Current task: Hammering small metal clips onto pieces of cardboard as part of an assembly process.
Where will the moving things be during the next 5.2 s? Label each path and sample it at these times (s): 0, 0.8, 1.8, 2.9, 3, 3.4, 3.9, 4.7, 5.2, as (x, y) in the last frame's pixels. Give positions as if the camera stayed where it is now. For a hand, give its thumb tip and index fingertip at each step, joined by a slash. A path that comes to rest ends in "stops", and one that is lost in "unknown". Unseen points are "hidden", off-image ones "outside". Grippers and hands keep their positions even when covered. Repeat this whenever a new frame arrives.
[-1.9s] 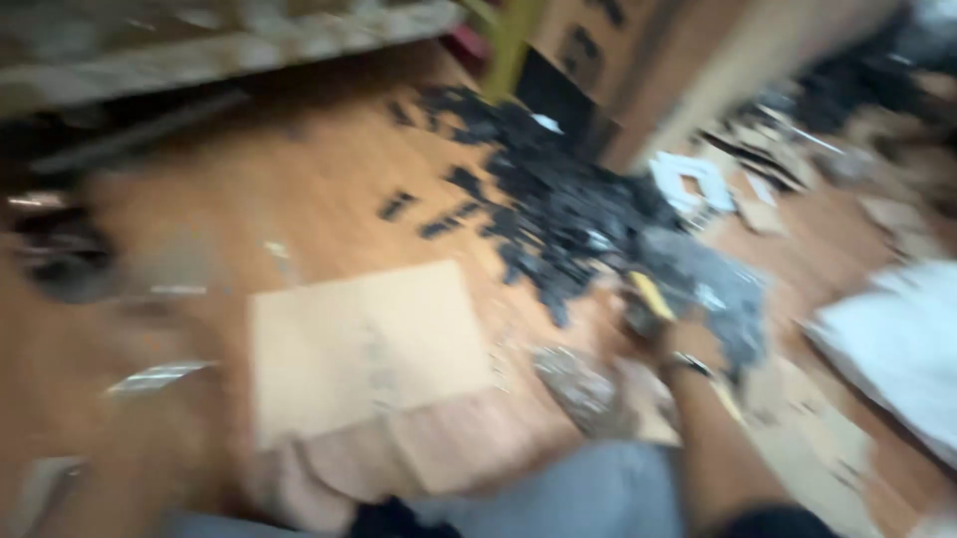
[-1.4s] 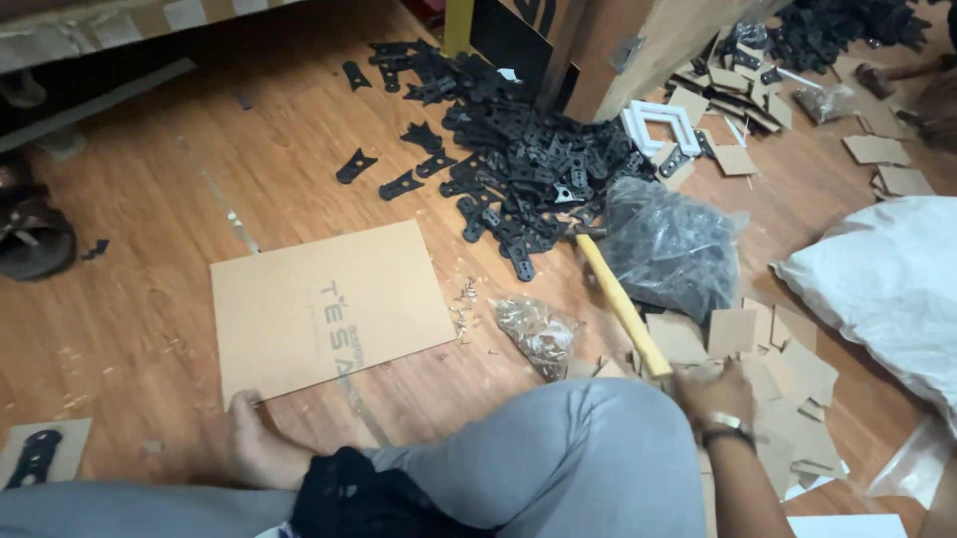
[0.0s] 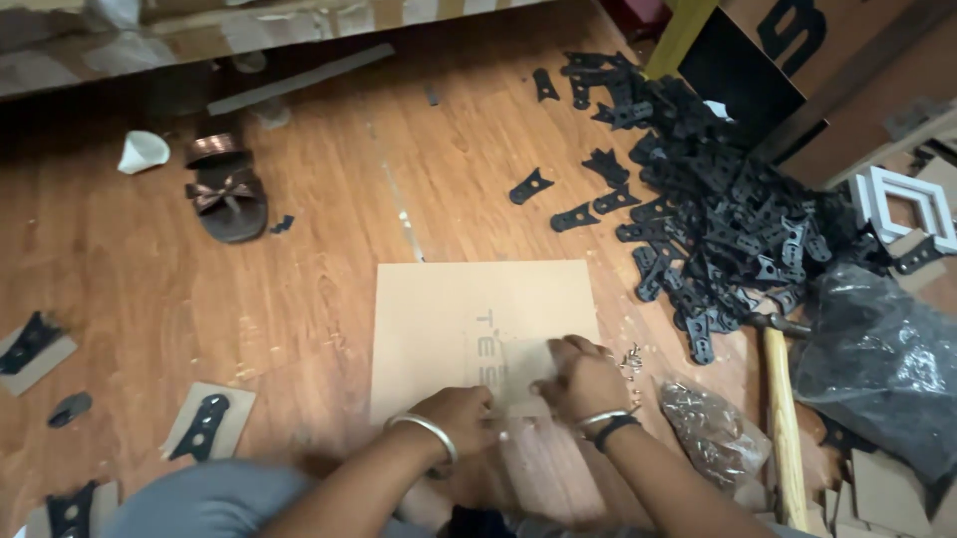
black metal clip: hidden (583, 303) (511, 388) (529, 367) stops
left hand: (503, 435)/(487, 406) (509, 399)/(495, 374) (516, 373)/(508, 376) (504, 376)/(499, 332) (503, 377)/(499, 332) (502, 371)/(507, 327) (516, 363)/(501, 360) (522, 376)/(501, 364) (525, 378)/(501, 369)
right hand: (543, 382)/(558, 345) (598, 312)/(594, 300) (526, 422)/(521, 411) (539, 381)/(550, 378) stops

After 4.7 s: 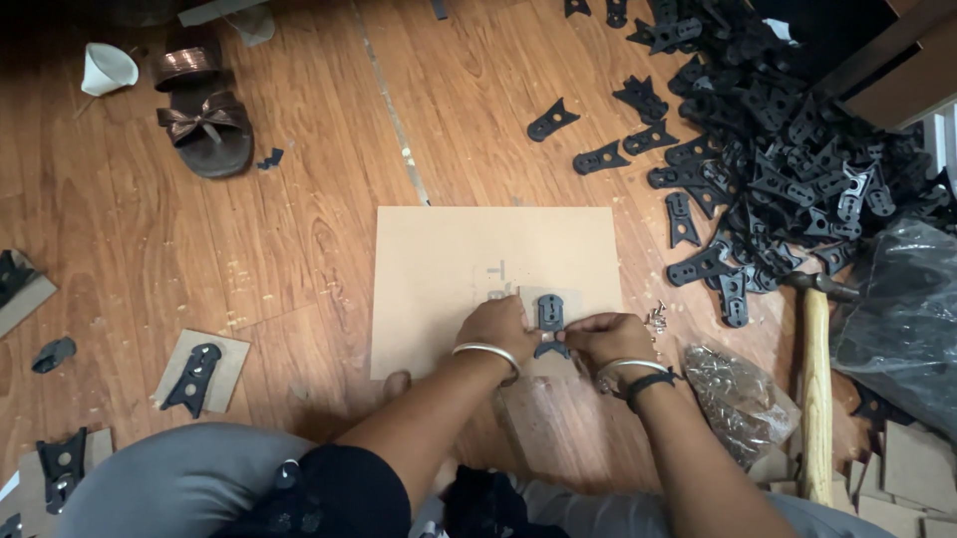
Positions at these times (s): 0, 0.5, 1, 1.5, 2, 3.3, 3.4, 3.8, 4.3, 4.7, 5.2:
right hand: (561, 339)/(567, 338) (562, 340)/(568, 338) (563, 339)/(568, 340) (566, 338)/(570, 339) (628, 314)/(628, 313) (598, 310)/(602, 312) (579, 304)/(580, 304) (560, 298)/(558, 299) (555, 294)/(556, 296) stops

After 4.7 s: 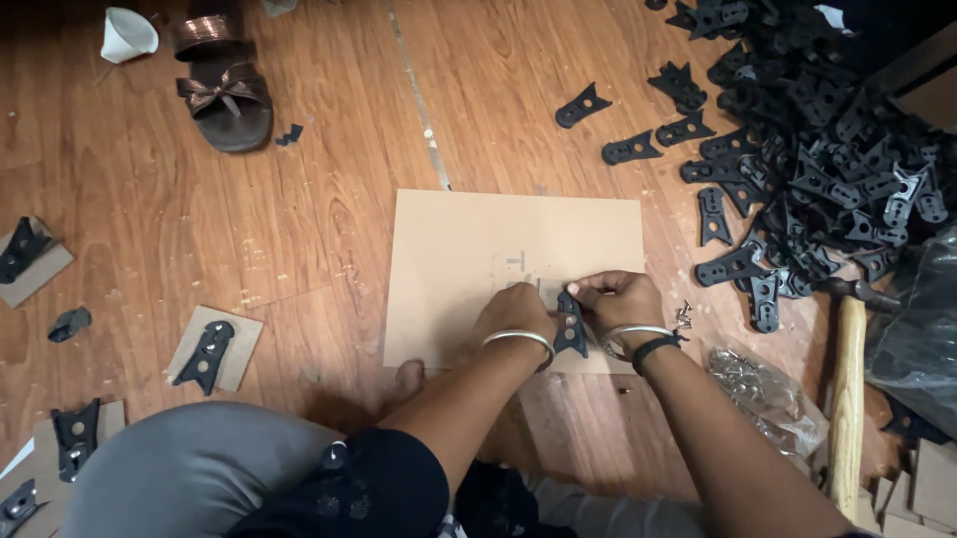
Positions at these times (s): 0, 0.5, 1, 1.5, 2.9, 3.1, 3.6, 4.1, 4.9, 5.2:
wooden-handled hammer: (848, 386) (848, 386) (848, 386) (848, 386) (690, 319) (681, 327) (637, 330) (672, 311) (670, 304) (732, 273)
right hand: (572, 288)/(577, 292) (570, 289)/(575, 292) (571, 294)/(577, 295) (821, 342)/(874, 339) (715, 384)/(725, 359) (702, 396)/(707, 361) (675, 386)/(683, 357) (689, 375)/(715, 340) (671, 357)/(690, 330) (702, 349)/(714, 327)

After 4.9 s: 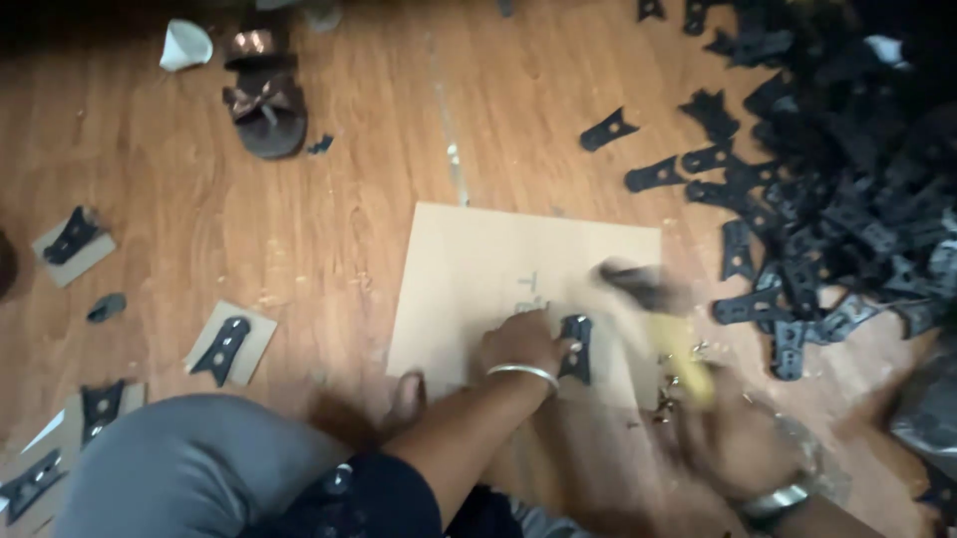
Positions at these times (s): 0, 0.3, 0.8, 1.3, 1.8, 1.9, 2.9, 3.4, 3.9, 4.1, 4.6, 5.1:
wooden-handled hammer: (676, 341) (742, 314) (633, 344) (715, 316) (752, 264) (754, 274) (740, 302) (740, 302) (740, 302) (744, 306) (759, 304) (814, 314)
large cardboard sheet: (528, 305) (528, 305) (528, 305) (528, 305) (528, 305) (528, 305) (528, 305) (528, 305) (528, 305) (528, 305) (530, 308) (496, 291)
small cardboard square: (579, 344) (579, 344) (579, 344) (579, 344) (579, 344) (579, 344) (579, 344) (579, 344) (579, 344) (579, 344) (587, 351) (565, 314)
black metal clip: (576, 348) (572, 341) (572, 351) (579, 350) (581, 356) (578, 357) (583, 352) (583, 348) (570, 362) (578, 364) (584, 355) (561, 318)
left hand: (568, 348)/(541, 340) (569, 347)/(539, 340) (570, 354)/(548, 347) (567, 339)/(542, 331) (574, 346)/(548, 328) (562, 343)/(540, 326) (561, 369)/(539, 328) (541, 333)/(539, 323) (562, 376)/(530, 334) (582, 410)/(543, 323) (583, 396)/(562, 297) (566, 352)/(538, 269)
right hand: (674, 396)/(697, 369) (706, 391)/(721, 369) (660, 398)/(681, 387) (700, 383)/(720, 365) (744, 319)/(751, 312) (706, 351)/(703, 344) (594, 339)/(595, 343) (593, 334)/(599, 341) (708, 330)/(755, 317) (715, 335)/(755, 334) (746, 332)/(749, 330) (791, 386)/(786, 385)

